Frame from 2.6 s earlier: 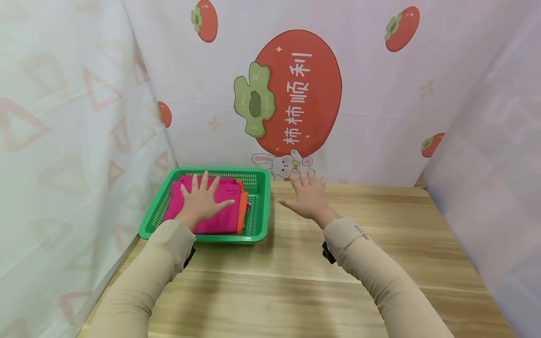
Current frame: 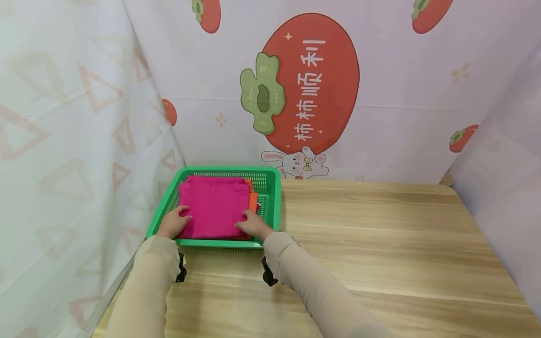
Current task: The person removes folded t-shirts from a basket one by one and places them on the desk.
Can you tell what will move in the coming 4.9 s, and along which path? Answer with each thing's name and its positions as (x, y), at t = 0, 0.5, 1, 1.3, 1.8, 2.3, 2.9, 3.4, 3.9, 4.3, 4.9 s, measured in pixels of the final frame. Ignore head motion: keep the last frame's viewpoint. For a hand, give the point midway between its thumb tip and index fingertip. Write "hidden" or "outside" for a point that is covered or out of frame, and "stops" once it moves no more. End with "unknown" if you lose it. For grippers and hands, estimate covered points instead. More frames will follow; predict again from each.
plain magenta folded t-shirt: (215, 207) (214, 207) (214, 206) (214, 206) (215, 205) (218, 203) (227, 200) (243, 192) (264, 189) (289, 189) (316, 194)
left hand: (187, 213) (189, 212) (194, 208) (190, 205) (192, 201) (194, 200) (202, 197) (216, 187) (236, 183) (260, 183) (291, 185)
right hand: (237, 220) (233, 222) (232, 213) (235, 210) (237, 207) (244, 205) (255, 200) (271, 193) (291, 190) (316, 191) (343, 198)

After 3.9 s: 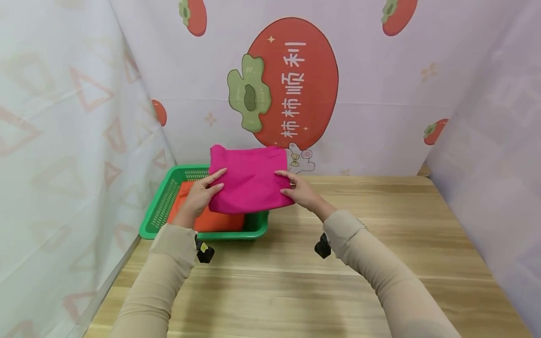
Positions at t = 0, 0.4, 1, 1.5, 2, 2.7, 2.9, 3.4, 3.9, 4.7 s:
plain magenta folded t-shirt: (249, 179) (272, 179) (298, 184) (310, 195) (316, 206) (318, 206) stops
left hand: (225, 176) (247, 176) (277, 178) (291, 188) (295, 202) (297, 206) (299, 207) (300, 210) (300, 207) (271, 200)
right hand: (277, 182) (299, 183) (325, 189) (336, 199) (341, 210) (344, 215) (346, 216) (348, 217) (352, 214) (316, 202)

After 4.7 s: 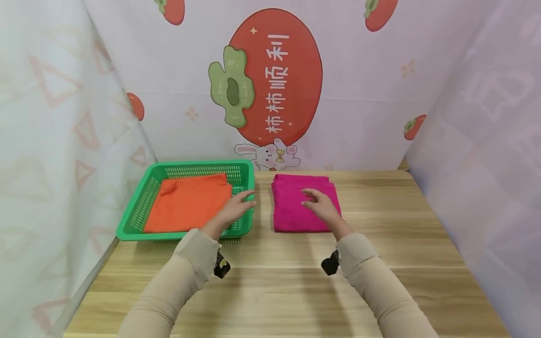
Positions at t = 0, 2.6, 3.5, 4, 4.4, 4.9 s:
left hand: (256, 197) (160, 208) (165, 206) (160, 207) (159, 202) (160, 197)
right hand: (301, 198) (216, 214) (211, 209) (215, 206) (213, 202) (220, 194)

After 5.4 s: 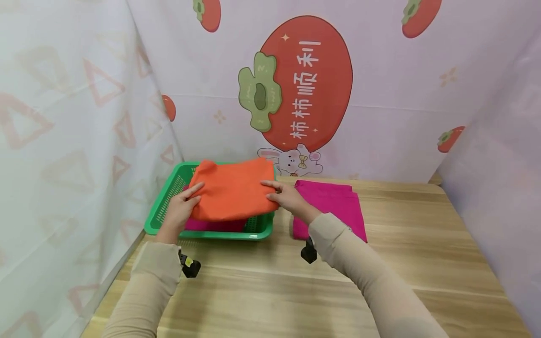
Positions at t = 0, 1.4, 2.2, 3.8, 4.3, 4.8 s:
orange folded t-shirt: (233, 190) (323, 192) (376, 210) (406, 230) stops
left hand: (202, 190) (292, 188) (348, 206) (378, 229) (374, 234) (361, 224)
right hand: (263, 189) (355, 198) (406, 218) (448, 245) (447, 248) (440, 238)

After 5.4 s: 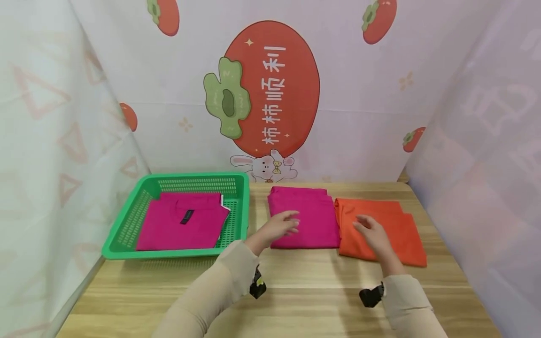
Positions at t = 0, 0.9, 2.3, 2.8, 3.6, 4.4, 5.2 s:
left hand: (300, 217) (230, 214) unknown
right hand: (357, 219) (271, 220) (208, 228) (204, 230) (210, 229) (206, 225) (204, 218)

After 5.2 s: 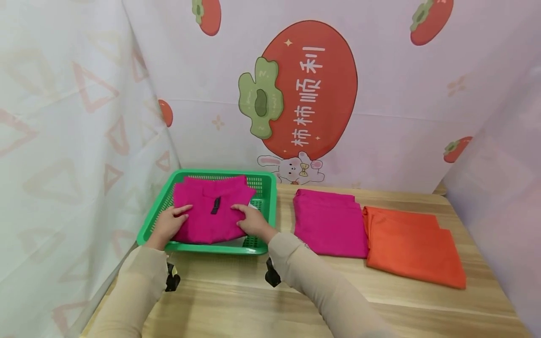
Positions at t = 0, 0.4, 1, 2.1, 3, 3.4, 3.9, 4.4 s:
magenta folded t-shirt with black label: (212, 210) (212, 213) (207, 212) (249, 225) (315, 266) (321, 284) (330, 304) (338, 307)
left hand: (187, 211) (187, 214) (180, 211) (217, 227) (281, 262) (290, 279) (295, 304) (301, 308)
right hand: (232, 217) (230, 220) (227, 217) (278, 235) (345, 287) (350, 308) (360, 323) (373, 327)

